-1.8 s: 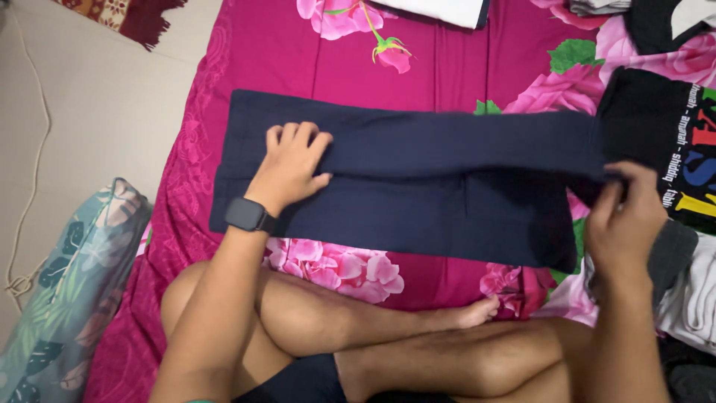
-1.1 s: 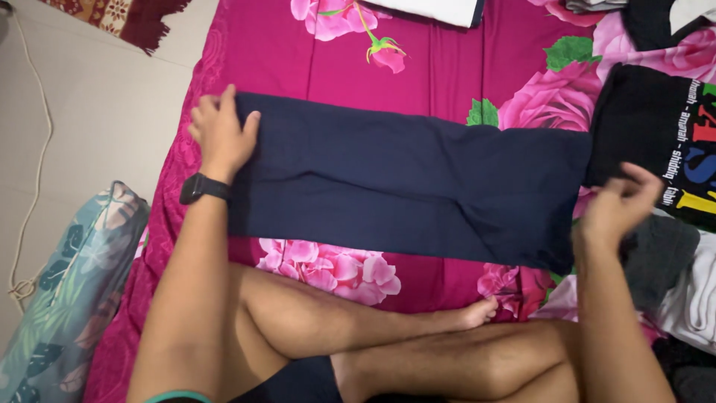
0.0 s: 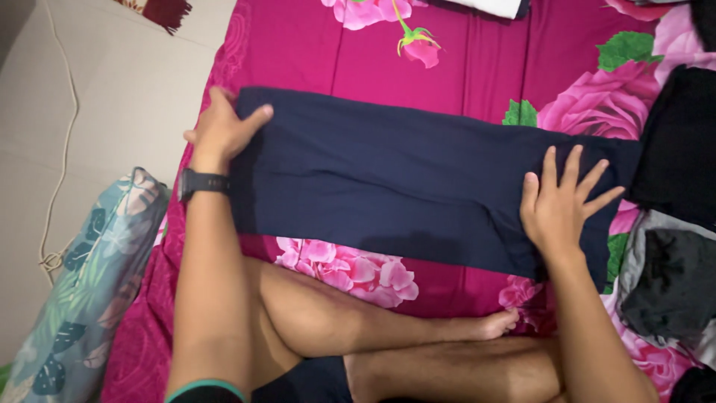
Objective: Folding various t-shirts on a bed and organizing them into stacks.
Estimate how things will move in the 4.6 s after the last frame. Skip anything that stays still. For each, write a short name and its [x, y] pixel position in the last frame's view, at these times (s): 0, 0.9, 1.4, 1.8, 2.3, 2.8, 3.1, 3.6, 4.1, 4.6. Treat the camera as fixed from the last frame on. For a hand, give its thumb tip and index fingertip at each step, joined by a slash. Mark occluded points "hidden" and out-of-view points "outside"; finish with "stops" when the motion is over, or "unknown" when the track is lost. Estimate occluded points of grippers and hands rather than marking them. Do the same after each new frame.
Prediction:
navy t-shirt with BaNaNa print: [420, 185] [427, 185] [430, 193] [427, 196] [433, 194] [426, 195] [430, 192] [436, 200] [438, 196] [432, 191]
left hand: [264, 107]/[226, 94] [410, 160]/[415, 124] [305, 119]/[285, 84] [348, 142]/[341, 104] [331, 132]/[323, 96] [324, 128]/[307, 89] [318, 126]/[295, 87] [312, 129]/[290, 89] [273, 138]/[233, 124] [520, 274]/[532, 253]
right hand: [527, 179]/[553, 149] [489, 168]/[502, 133] [551, 162]/[588, 135] [502, 165]/[533, 134] [492, 162]/[532, 131] [435, 161]/[465, 125] [412, 161]/[440, 123] [420, 177]/[440, 138] [501, 247]/[528, 195] [573, 280]/[577, 251]

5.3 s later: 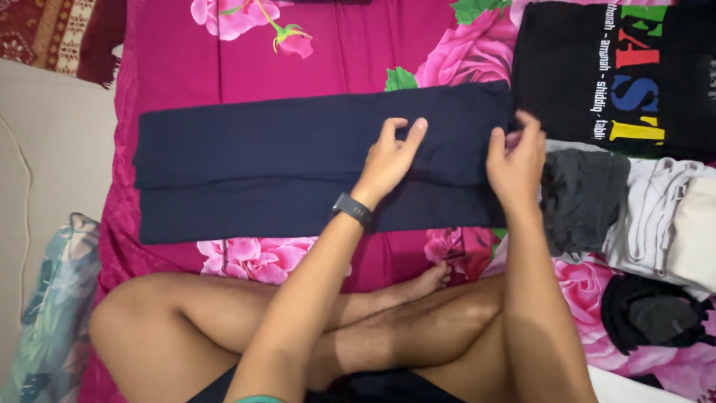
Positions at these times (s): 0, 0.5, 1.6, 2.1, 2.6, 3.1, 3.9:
navy t-shirt with BaNaNa print: [330, 166] [320, 158] [326, 158] [322, 161] [332, 158] [329, 163] [427, 160]
left hand: [422, 131]/[405, 124] [419, 151]/[395, 108] [416, 162]/[420, 129] [332, 184]/[335, 150] [186, 159]/[134, 154] [160, 136]/[133, 131] [397, 144]/[380, 120]
right hand: [492, 135]/[511, 116] [485, 149]/[501, 141] [483, 138]/[502, 119] [427, 165]/[441, 128] [419, 170]/[428, 133] [417, 168]/[428, 130] [489, 128]/[485, 114]

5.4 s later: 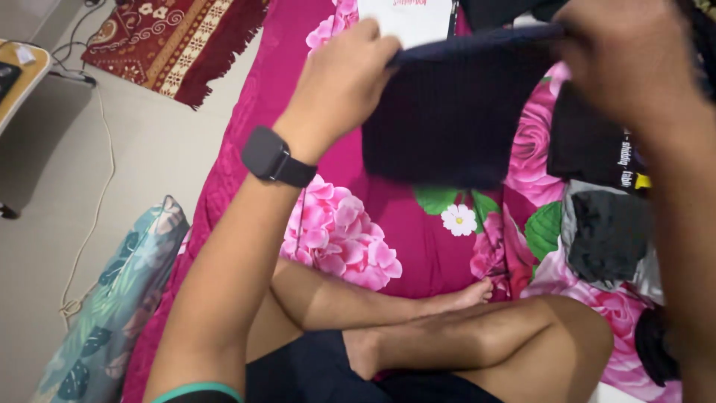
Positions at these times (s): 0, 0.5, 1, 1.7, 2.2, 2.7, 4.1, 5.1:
navy t-shirt with BaNaNa print: [453, 106] [414, 180] [397, 183] [382, 172] [515, 106] outside [654, 99] [638, 125]
white t-shirt with red print: [407, 18] [407, 18] [407, 18] [407, 18] [407, 18] [407, 18] [407, 18] [414, 34]
left hand: [392, 69]/[388, 58] [344, 213]/[349, 212] [345, 231]/[320, 237] [322, 184]/[296, 188] [444, 111]/[439, 92] [676, 46]/[674, 49] [548, 77]/[558, 37] [417, 108]/[419, 101]
right hand: [557, 51]/[571, 38] [426, 273]/[427, 266] [446, 139]/[459, 119] [429, 130]/[439, 132] [587, 85]/[601, 80] outside [597, 82]/[624, 65] [472, 133]/[494, 111]

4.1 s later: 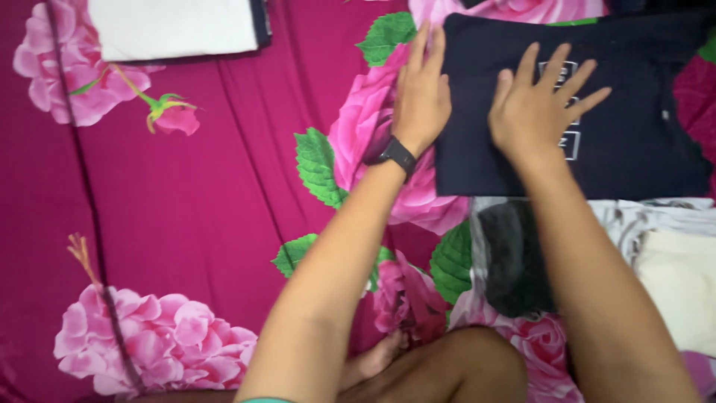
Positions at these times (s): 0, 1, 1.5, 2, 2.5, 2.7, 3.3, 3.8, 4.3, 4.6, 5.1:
navy t-shirt with BaNaNa print: [571, 110] [558, 146] stops
white t-shirt with red print: [173, 27] [206, 88] [261, 283] [232, 310] [214, 383] outside [276, 329] [276, 310] [287, 312] [291, 301] [282, 312]
left hand: [437, 78]/[435, 23] [264, 178]/[263, 169] [237, 393]/[239, 385] [247, 397]/[245, 373] outside outside [162, 293]/[131, 275] [380, 322]/[348, 309] [359, 287]/[348, 285] [260, 279]/[242, 266] [224, 314]/[215, 279]
right hand: [499, 79]/[531, 46] [359, 170]/[380, 135] [340, 271]/[356, 253] [297, 316]/[299, 291] [335, 338]/[312, 320] [349, 373]/[327, 359] [382, 248]/[387, 225] [385, 248]/[393, 239] [389, 244]/[386, 241] [392, 234]/[389, 229] [369, 266]/[388, 224]

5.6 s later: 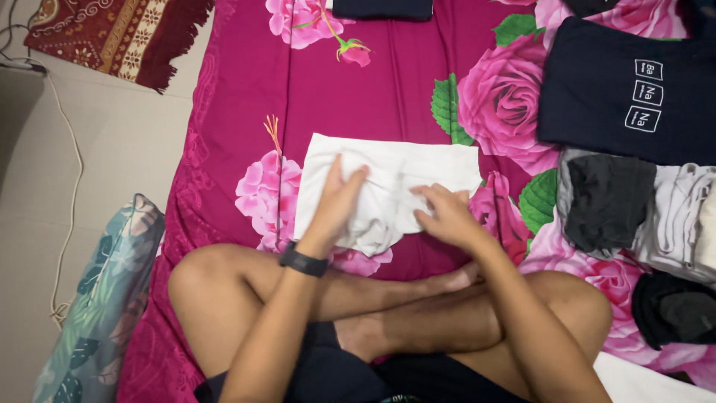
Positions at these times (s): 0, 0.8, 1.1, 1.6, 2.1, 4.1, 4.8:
white t-shirt with red print: [386, 188] [387, 199] [366, 196] [310, 190] [326, 199] hidden hidden
left hand: [367, 170]/[365, 155] [318, 169]/[318, 160] [272, 161]/[272, 153] [132, 133]/[139, 141] [166, 160]/[154, 157] unknown
right hand: [418, 216]/[417, 186] [383, 262]/[383, 235] [380, 254]/[384, 232] [455, 217]/[444, 211] [458, 192]/[466, 171] unknown

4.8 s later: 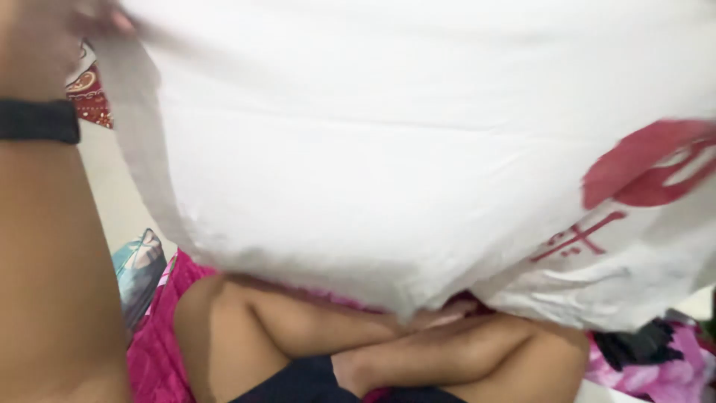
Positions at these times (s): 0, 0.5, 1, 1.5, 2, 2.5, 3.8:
white t-shirt with red print: hidden [383, 178] [396, 174] [394, 169] [395, 159] [389, 158] [388, 161]

